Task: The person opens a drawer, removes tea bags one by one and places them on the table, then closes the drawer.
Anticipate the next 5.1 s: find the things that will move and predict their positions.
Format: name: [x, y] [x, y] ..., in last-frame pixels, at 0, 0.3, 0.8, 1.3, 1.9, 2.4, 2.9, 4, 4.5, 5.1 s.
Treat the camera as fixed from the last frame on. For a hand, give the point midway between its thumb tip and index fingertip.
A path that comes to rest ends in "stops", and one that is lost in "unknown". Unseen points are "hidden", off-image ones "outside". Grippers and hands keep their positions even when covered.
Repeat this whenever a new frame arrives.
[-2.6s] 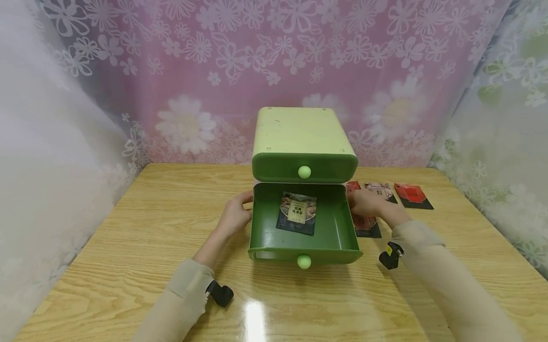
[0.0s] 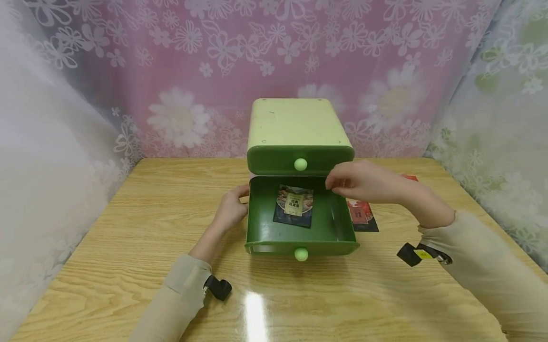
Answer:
dark tea bag with pale yellow label: [294, 206] [294, 206] [292, 206] [286, 207] [287, 215] [287, 223] [299, 226] [319, 198] [360, 173] [401, 200]
right hand: [336, 192] [315, 196] [300, 203] [295, 203] [291, 205] [292, 205] [301, 208] [336, 182] [382, 158] [411, 181]

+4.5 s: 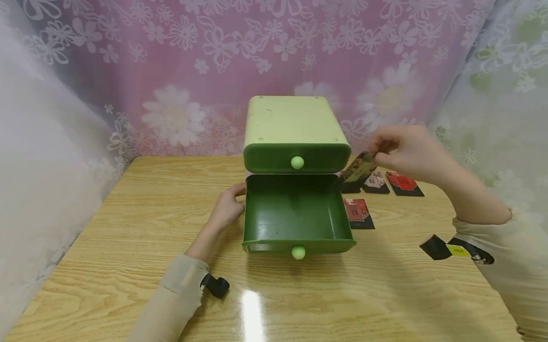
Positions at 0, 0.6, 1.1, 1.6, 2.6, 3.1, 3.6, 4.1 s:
dark tea bag with pale yellow label: [357, 171] [398, 198] [395, 214] [393, 215] [388, 214] stops
right hand: [379, 156] [407, 180] [399, 197] [391, 198] [383, 198] [384, 185] [372, 193] [336, 230]

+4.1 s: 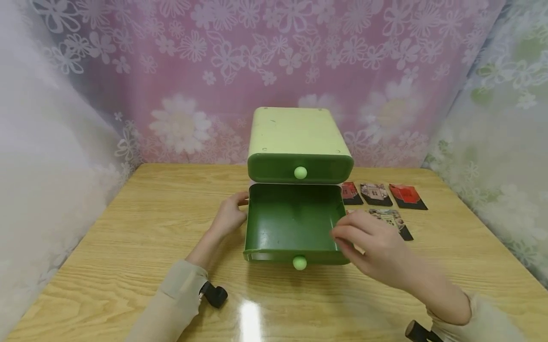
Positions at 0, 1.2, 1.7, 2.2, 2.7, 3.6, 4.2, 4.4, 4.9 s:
green drawer with round knob: [299, 230] [299, 229] [301, 221] [300, 211] [298, 204] [296, 195] stops
right hand: [338, 239] [305, 260] [305, 247] [302, 230] [302, 215] [297, 201] [301, 205] [302, 213] [298, 221]

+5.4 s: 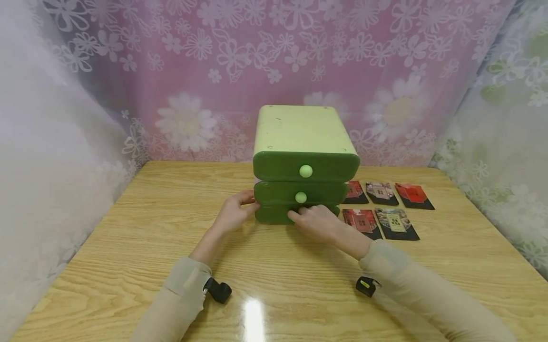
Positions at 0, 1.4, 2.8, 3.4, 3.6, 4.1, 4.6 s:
green drawer with round knob: [297, 215] [297, 216] [298, 218] [300, 223] [300, 225] [299, 228] [299, 235]
right hand: [300, 221] [302, 222] [303, 227] [304, 234] [303, 237] [301, 243] [300, 253]

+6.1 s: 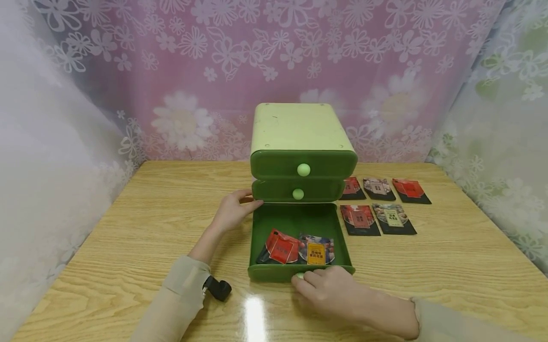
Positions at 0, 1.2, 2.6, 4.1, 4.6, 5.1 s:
dark tea bag with orange label: [317, 252] [317, 251] [323, 249] [407, 207] [446, 219] [434, 219]
right hand: [301, 281] [314, 239] [326, 241] [416, 193] [445, 202] [428, 204]

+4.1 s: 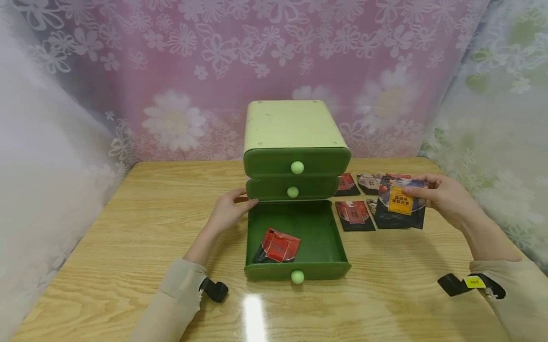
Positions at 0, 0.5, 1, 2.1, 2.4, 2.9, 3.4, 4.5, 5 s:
dark tea bag with orange label: [401, 202] [440, 213] [428, 213] stops
right hand: [409, 188] [437, 196] [421, 199] [424, 194] [416, 191] [369, 208] [315, 224] [279, 240] [281, 240]

